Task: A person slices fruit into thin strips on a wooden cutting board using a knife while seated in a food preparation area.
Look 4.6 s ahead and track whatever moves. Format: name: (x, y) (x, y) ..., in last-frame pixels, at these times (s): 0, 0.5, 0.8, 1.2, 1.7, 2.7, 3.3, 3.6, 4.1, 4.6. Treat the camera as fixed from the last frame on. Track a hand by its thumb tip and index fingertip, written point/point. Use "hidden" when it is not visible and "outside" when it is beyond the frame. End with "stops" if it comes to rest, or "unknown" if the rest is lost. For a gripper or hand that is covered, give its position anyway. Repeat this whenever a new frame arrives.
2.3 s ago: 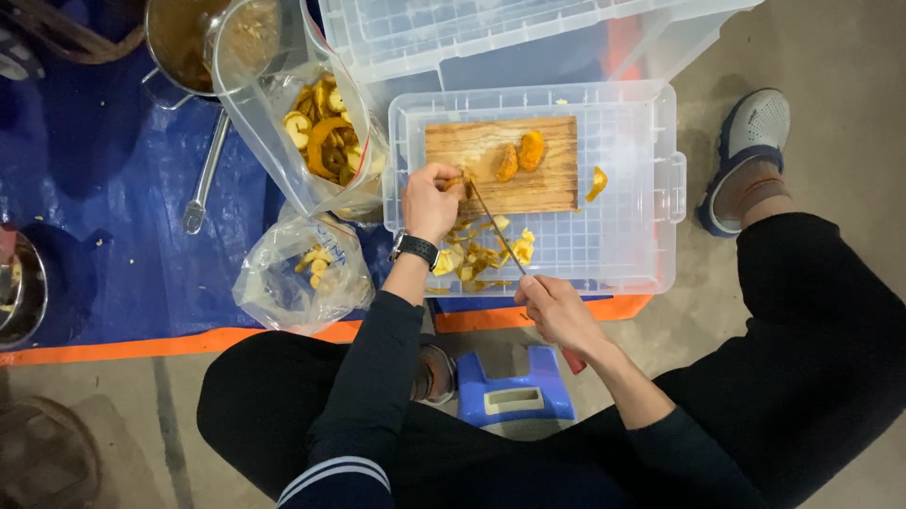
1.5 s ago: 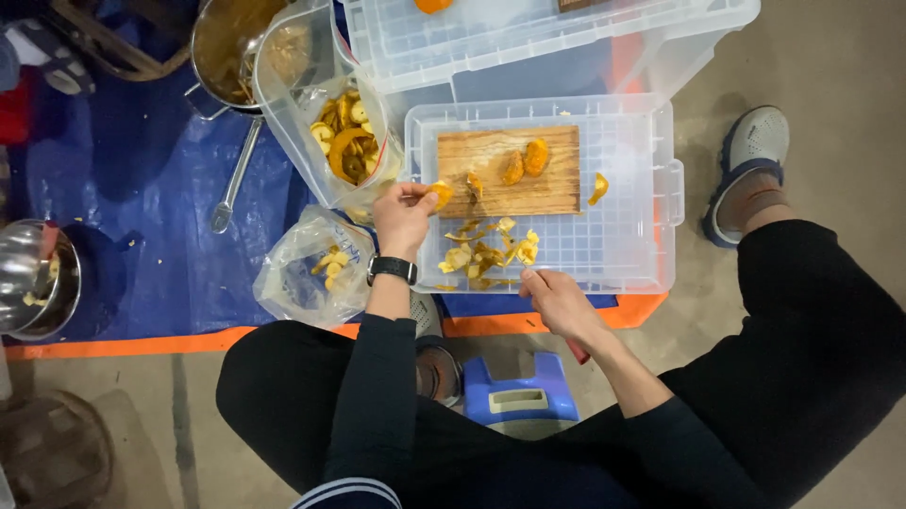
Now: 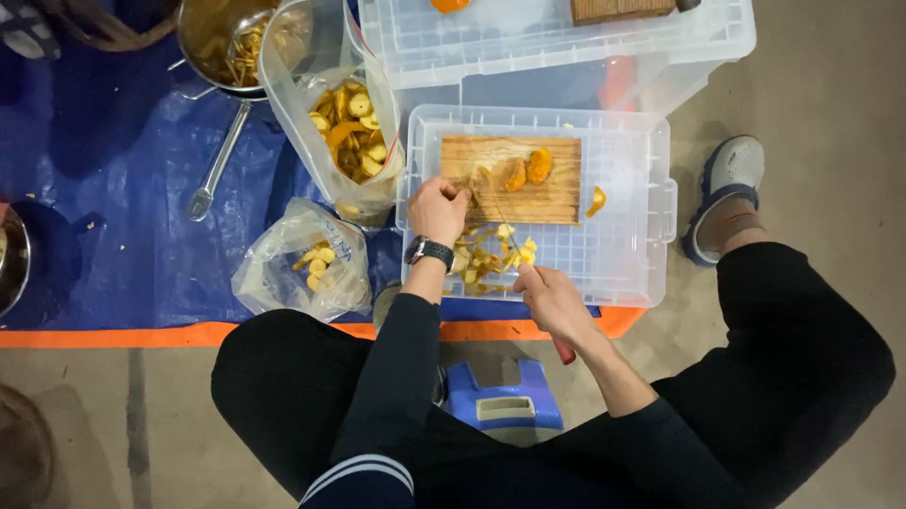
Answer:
knife with red handle: (522, 266) (512, 274) (513, 270) (506, 258) (508, 266) (503, 275) (518, 266) (543, 260) (566, 242) (570, 242)
dull orange oval peel piece: (515, 174) (515, 174) (515, 174) (515, 174) (515, 174) (515, 174) (515, 174) (515, 174) (497, 154) (499, 169)
left hand: (466, 193)/(455, 199) (465, 197)/(458, 195) (467, 197)/(459, 196) (466, 198)/(461, 199) (466, 196)/(463, 197) (462, 198)/(463, 195) (467, 197)/(465, 193) (481, 177)/(480, 174) (503, 169)/(497, 162) (499, 178)/(496, 165)
right hand: (525, 269)/(511, 295) (514, 279)/(506, 304) (515, 280)/(509, 300) (509, 261)/(502, 293) (511, 274)/(506, 302) (503, 283)/(497, 307) (520, 272)/(512, 299) (550, 262)/(536, 287) (567, 248)/(548, 273) (571, 250)/(553, 272)

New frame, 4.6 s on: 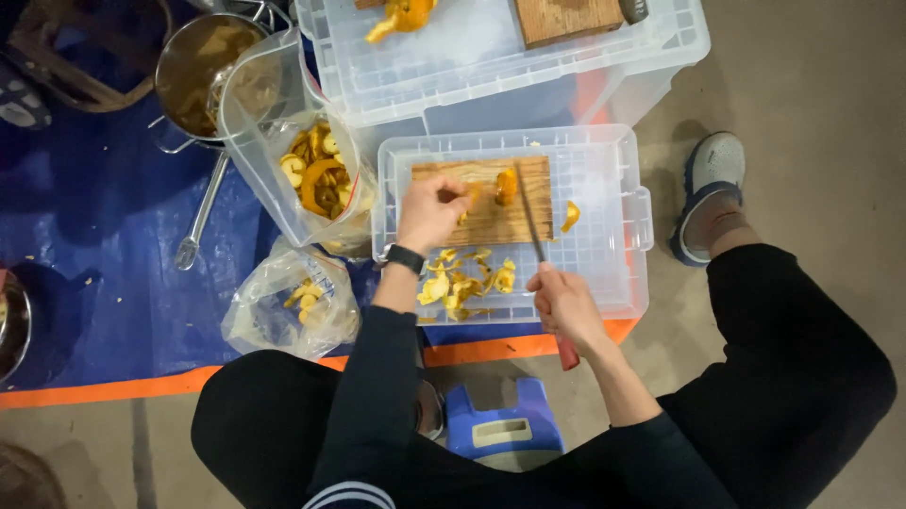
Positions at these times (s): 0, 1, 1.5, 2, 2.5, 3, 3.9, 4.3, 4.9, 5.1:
knife with red handle: (542, 260) (485, 276) (517, 276) (512, 282) (508, 281) (501, 283) (500, 286) (504, 292) (499, 284) (497, 283)
dull orange oval peel piece: (469, 194) (430, 189) (461, 200) (457, 204) (461, 205) (459, 208) stops
bright orange oval peel piece: (505, 185) (432, 186) (461, 197) (458, 201) (461, 201) hidden hidden hidden hidden hidden
left hand: (469, 203)/(465, 190) (430, 195)/(429, 186) (469, 214)/(459, 191) (464, 214)/(458, 211) (461, 214)/(461, 213) (456, 218)/(458, 214) (455, 215)/(453, 210) (454, 217)/(454, 212) stops
right hand: (544, 269)/(529, 292) (489, 275)/(487, 303) (524, 282)/(514, 308) (515, 284)/(504, 311) (513, 286)/(502, 313) (503, 288)/(499, 315) stops

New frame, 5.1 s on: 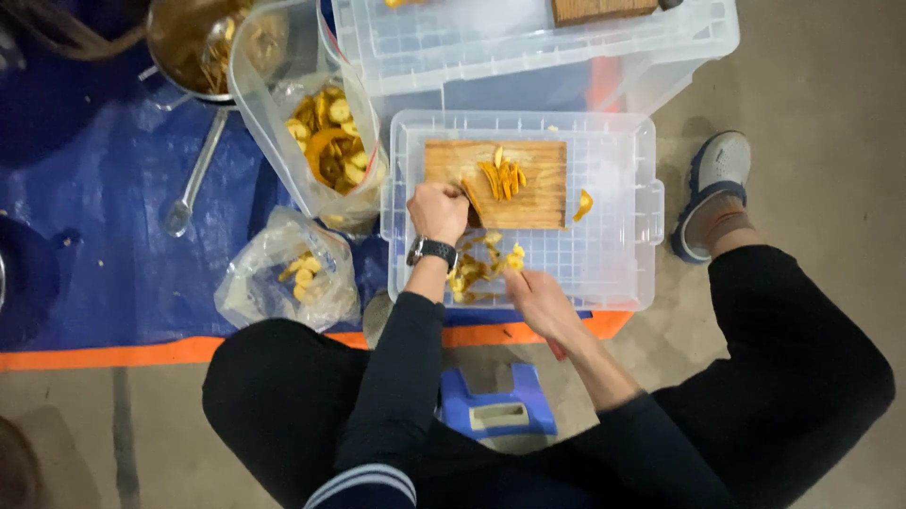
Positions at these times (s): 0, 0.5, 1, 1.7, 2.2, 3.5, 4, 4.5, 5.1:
knife with red handle: (508, 269) (528, 263) (538, 244) (529, 250) (241, 2) (769, 252) (747, 272) (643, 289) (640, 283)
bunch of thin peel strips: (503, 178) (503, 178) (503, 160) (491, 165) outside hidden hidden hidden hidden
curled green-orange peel: hidden hidden hidden hidden hidden hidden (313, 288) (274, 314) (114, 282)
left hand: (460, 203)/(464, 197) (469, 201)/(469, 200) (506, 165)/(492, 155) (500, 165)/(490, 151) outside (319, 295)/(318, 286) (318, 290)/(314, 294) (284, 321)/(282, 329) (187, 296)/(173, 273)
right hand: (509, 275)/(507, 304) (531, 266)/(520, 296) (537, 249)/(525, 277) (535, 245)/(518, 279) outside/(269, 61) (705, 240)/(707, 256) (686, 234)/(685, 252) (623, 302)/(639, 331) (630, 297)/(647, 317)

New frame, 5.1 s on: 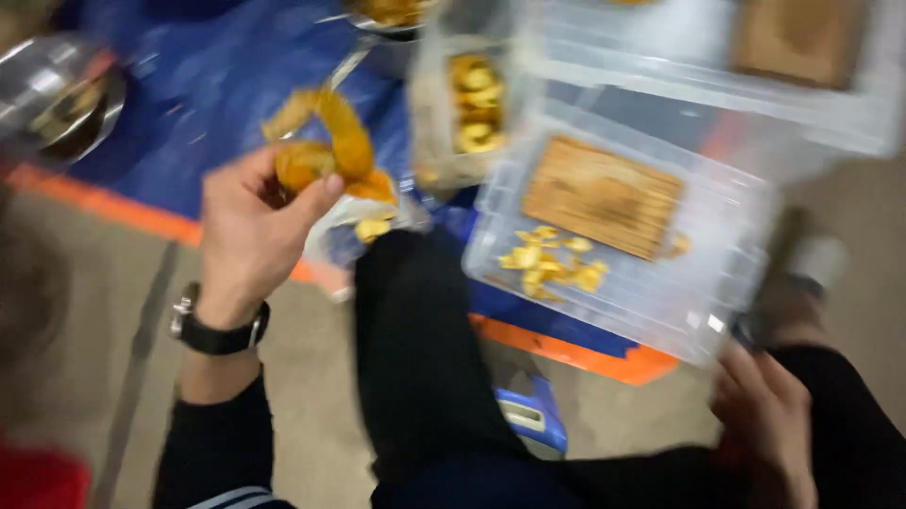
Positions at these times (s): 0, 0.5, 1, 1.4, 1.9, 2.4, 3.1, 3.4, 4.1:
knife with red handle: (742, 339) (768, 327) (710, 305) (691, 301) (731, 313) (711, 296) (605, 280) (607, 279) (627, 285)
curled green-orange peel: (323, 146) (718, 244) (644, 199) (656, 202) stops
curved orange peel with pale inside: hidden hidden (697, 252) (697, 252) (698, 254) (663, 222) (573, 191) (595, 191) (595, 191)
short bright orange peel piece: hidden hidden hidden hidden hidden hidden hidden (541, 185) (568, 183)
left hand: (349, 187)/(343, 162) (718, 259)/(686, 242) (627, 192)/(622, 176) (611, 198)/(609, 184) (663, 243)/(682, 224) (647, 192)/(645, 190) (558, 192)/(554, 193) (534, 193)/(534, 191) (576, 189)/(574, 179)
right hand: (726, 349)/(738, 374) (744, 323)/(736, 345) (692, 307)/(684, 330) (676, 303)/(667, 323) (707, 311)/(707, 331) (690, 302)/(685, 323) (599, 283)/(587, 309) (600, 283)/(589, 309) (624, 288)/(606, 312)

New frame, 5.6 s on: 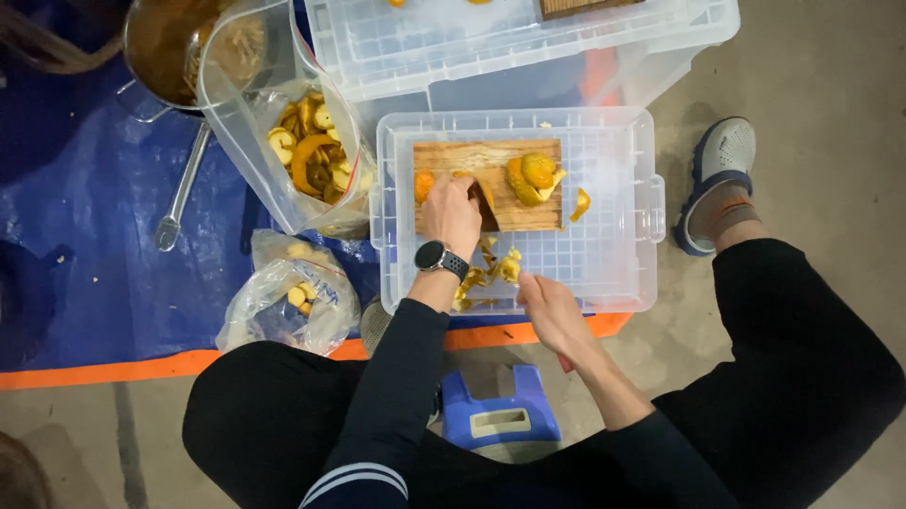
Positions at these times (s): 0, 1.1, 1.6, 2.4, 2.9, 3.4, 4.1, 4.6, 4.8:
knife with red handle: (521, 274) (511, 259) (508, 264) (505, 260) (523, 262) (529, 264) (539, 263) (538, 284) (550, 277)
curved orange peel with pale inside: (471, 187) (469, 189) (465, 187) (466, 185) (472, 184) (474, 171) (485, 207) stops
left hand: (471, 198)/(470, 182) (468, 200)/(470, 183) (466, 202)/(464, 183) (468, 200)/(461, 179) (472, 200)/(471, 184) (474, 188)/(474, 159) (461, 188)/(461, 176) (478, 218)/(467, 213) (489, 215)/(475, 212)
right hand: (520, 273)/(516, 304) (514, 259)/(507, 292) (512, 265)/(508, 298) (506, 260)/(502, 293) (528, 266)/(517, 298) (536, 269)/(527, 306) (548, 260)/(535, 294) (539, 283)/(535, 318) (551, 279)/(540, 310)

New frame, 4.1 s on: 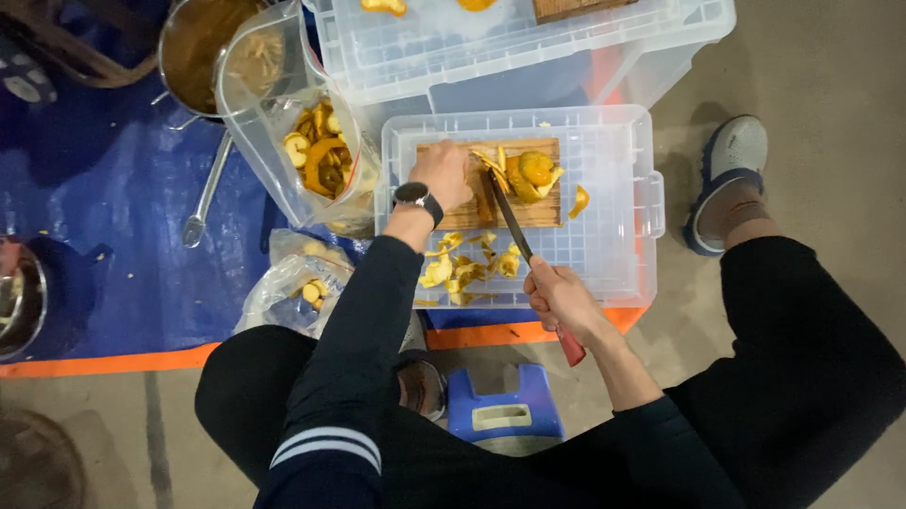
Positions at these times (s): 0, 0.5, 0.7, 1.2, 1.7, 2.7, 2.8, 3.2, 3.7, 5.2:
knife with red handle: (531, 260) (529, 280) (542, 274) (526, 269) (510, 264) (500, 269) (498, 268) (508, 271) (491, 256) (577, 353)
curled green-orange peel: (532, 175) (532, 175) (532, 175) (532, 175) (532, 175) (532, 175) (532, 175) (532, 175) (532, 175) (543, 160)
short bright orange peel piece: (425, 183) (425, 183) (425, 183) (426, 188) (458, 180) (457, 185) (458, 185) (454, 184) (452, 190) hidden
left hand: (461, 190)/(461, 178) (474, 217)/(463, 212) (486, 214)/(473, 212) (419, 193)/(413, 183) (462, 187)/(455, 185) (457, 191)/(457, 190) (456, 191)/(457, 190) (455, 191)/(457, 191) (455, 194)/(457, 190) (546, 181)/(542, 148)
right hand: (539, 257)/(527, 290) (531, 279)/(528, 314) (543, 276)/(533, 306) (531, 269)/(522, 302) (513, 263)/(510, 296) (501, 266)/(498, 297) (493, 269)/(496, 302) (511, 277)/(506, 307) (487, 258)/(490, 289) (571, 340)/(571, 372)

